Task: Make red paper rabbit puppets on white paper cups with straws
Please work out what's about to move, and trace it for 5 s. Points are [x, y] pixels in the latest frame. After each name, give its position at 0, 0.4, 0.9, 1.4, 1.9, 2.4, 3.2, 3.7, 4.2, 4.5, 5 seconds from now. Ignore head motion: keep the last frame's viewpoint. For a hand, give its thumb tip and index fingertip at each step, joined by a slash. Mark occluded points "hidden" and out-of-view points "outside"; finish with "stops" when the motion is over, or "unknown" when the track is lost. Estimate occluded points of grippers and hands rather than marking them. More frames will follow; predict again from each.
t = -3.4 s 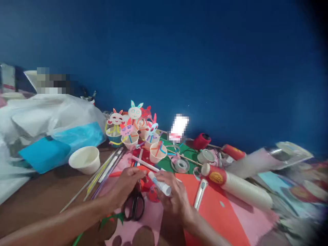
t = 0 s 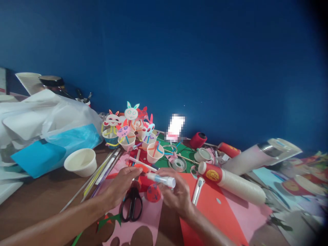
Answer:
small white glue bottle: [162, 180] [168, 161] [154, 176] [154, 175] [152, 176] [156, 171] stops
red paper rabbit face: [153, 193] [153, 193] [153, 193] [153, 193] [153, 193] [153, 193] [153, 193] [153, 193] [153, 193] [155, 194] [153, 203]
red paper rabbit ear: [141, 174] [135, 159] [125, 154] [126, 155] [122, 158] [126, 161] [130, 169] [133, 172] [134, 173] stops
left hand: [142, 170]/[144, 175] [136, 160]/[140, 161] [127, 156]/[132, 157] [128, 156]/[133, 157] [124, 159]/[129, 161] [127, 163]/[129, 165] [132, 170]/[136, 177] [135, 174]/[139, 181] [135, 175]/[139, 182] stops
right hand: [161, 184]/[160, 176] [174, 168]/[174, 163] [162, 177]/[160, 173] [161, 178]/[161, 177] [158, 180]/[157, 176] [156, 177]/[157, 172] [154, 193]/[157, 185] [155, 193]/[160, 189] [156, 194]/[160, 189] [156, 195]/[160, 189] [158, 197]/[156, 193]

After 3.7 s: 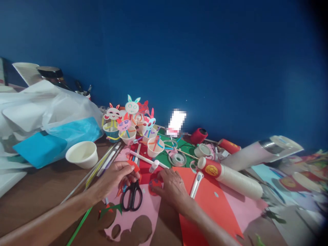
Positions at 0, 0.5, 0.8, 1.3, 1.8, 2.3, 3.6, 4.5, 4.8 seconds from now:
red paper rabbit face: [154, 185] [154, 185] [155, 185] [153, 193] [143, 190] [144, 189] [144, 187] [145, 191] [145, 192]
red paper rabbit ear: [134, 165] [134, 166] [135, 167] [135, 168] [138, 174] [138, 174] [139, 174] [140, 178] [140, 178]
left hand: [136, 167]/[140, 174] [135, 168]/[140, 175] [136, 169]/[140, 176] [136, 169]/[139, 177] [141, 176]/[141, 184] [141, 176]/[140, 185] [143, 178]/[141, 185] [144, 183]/[144, 186] [144, 183]/[145, 186]
right hand: [155, 186]/[159, 182] [156, 186]/[160, 182] [156, 188]/[160, 182] [157, 189]/[156, 185] [147, 184]/[146, 184] [148, 182]/[147, 182] [150, 180]/[151, 181] [147, 182]/[147, 184] [147, 182]/[148, 184]

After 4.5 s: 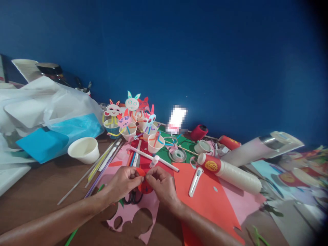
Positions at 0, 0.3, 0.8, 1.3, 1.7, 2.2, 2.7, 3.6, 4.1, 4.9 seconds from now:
red paper rabbit face: [146, 184] [145, 185] [146, 185] [147, 186] [146, 185] [143, 173] [144, 172] [114, 147] [119, 150] [126, 160]
red paper rabbit ear: [141, 172] [141, 172] [142, 170] [143, 171] [143, 171] [137, 162] [138, 160] [101, 137] [107, 140] [119, 146]
red paper rabbit ear: [116, 163] [116, 163] [116, 163] [116, 163] [116, 163] [116, 163] [116, 163] [116, 163] [125, 168] [144, 178]
left hand: [145, 177]/[145, 180] [145, 178]/[145, 180] [143, 177]/[143, 183] [145, 181]/[141, 184] [145, 180]/[141, 184] [141, 168]/[139, 173] [141, 170]/[143, 173] [116, 144]/[115, 145] [119, 147]/[120, 148] [128, 155]/[129, 160]
right hand: [147, 176]/[148, 178] [147, 176]/[148, 178] [149, 175]/[149, 179] [149, 175]/[149, 179] [148, 176]/[148, 178] [148, 174]/[148, 180] [148, 173]/[147, 178] [129, 181]/[125, 181] [122, 165]/[121, 164] [145, 184]/[149, 187]

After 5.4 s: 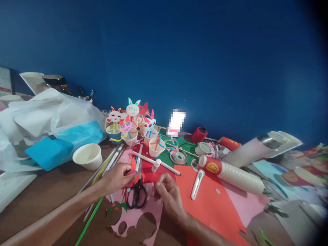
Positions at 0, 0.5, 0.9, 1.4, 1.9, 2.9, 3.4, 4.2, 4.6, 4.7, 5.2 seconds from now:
small white glue bottle: [156, 165] [156, 165] [156, 165] [156, 165] [156, 165] [157, 180] [157, 176] [162, 174] [164, 172] [163, 172] [160, 174]
red paper rabbit face: [132, 178] hidden hidden hidden [132, 185] stops
red paper rabbit ear: [155, 178] [152, 183] [149, 180] [147, 181] [138, 171] [134, 167] [135, 170] [145, 164] stops
right hand: [158, 182]/[160, 186] [154, 186]/[157, 189] [152, 183]/[154, 186] [148, 184]/[150, 186] [161, 170]/[164, 167] [158, 175]/[156, 168] [152, 189]/[156, 166] [158, 176]/[158, 170] [160, 173]/[160, 168] [160, 173]/[159, 169] [157, 176]/[155, 170]

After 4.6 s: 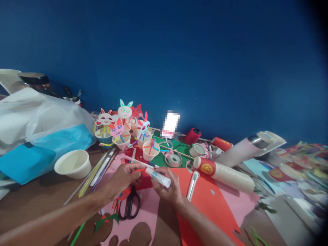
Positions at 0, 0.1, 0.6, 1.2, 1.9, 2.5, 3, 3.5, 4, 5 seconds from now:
small white glue bottle: [158, 178] [158, 177] [155, 180] [155, 180] [157, 164] [164, 160] [170, 157] [166, 161] [165, 162] [162, 164]
red paper rabbit ear: [139, 170] [139, 170] [138, 172] [139, 173] [141, 166] hidden hidden hidden hidden [151, 161]
left hand: [145, 173]/[147, 169] [145, 173]/[147, 171] [144, 175]/[147, 175] [145, 175]/[148, 175] [147, 162]/[149, 162] [154, 162]/[156, 160] stops
right hand: [154, 179]/[155, 174] [155, 179]/[154, 174] [151, 182]/[149, 176] [151, 181]/[149, 176] [153, 164]/[152, 161] [160, 163]/[160, 160] [164, 161]/[165, 156] [160, 164]/[160, 160] [161, 163]/[159, 159] [159, 167]/[158, 162]

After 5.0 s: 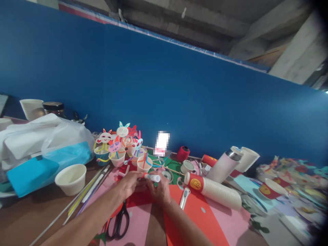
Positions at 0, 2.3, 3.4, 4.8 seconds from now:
small white glue bottle: [153, 178] hidden [167, 166] [168, 162]
red paper rabbit ear: [142, 176] [143, 178] [141, 165] [119, 166]
white paper cup with blue and red strips: [145, 164] [145, 164] [145, 167] [125, 164]
left hand: [146, 174]/[147, 174] [144, 174]/[146, 174] [143, 168]/[144, 168] [117, 162]/[114, 164]

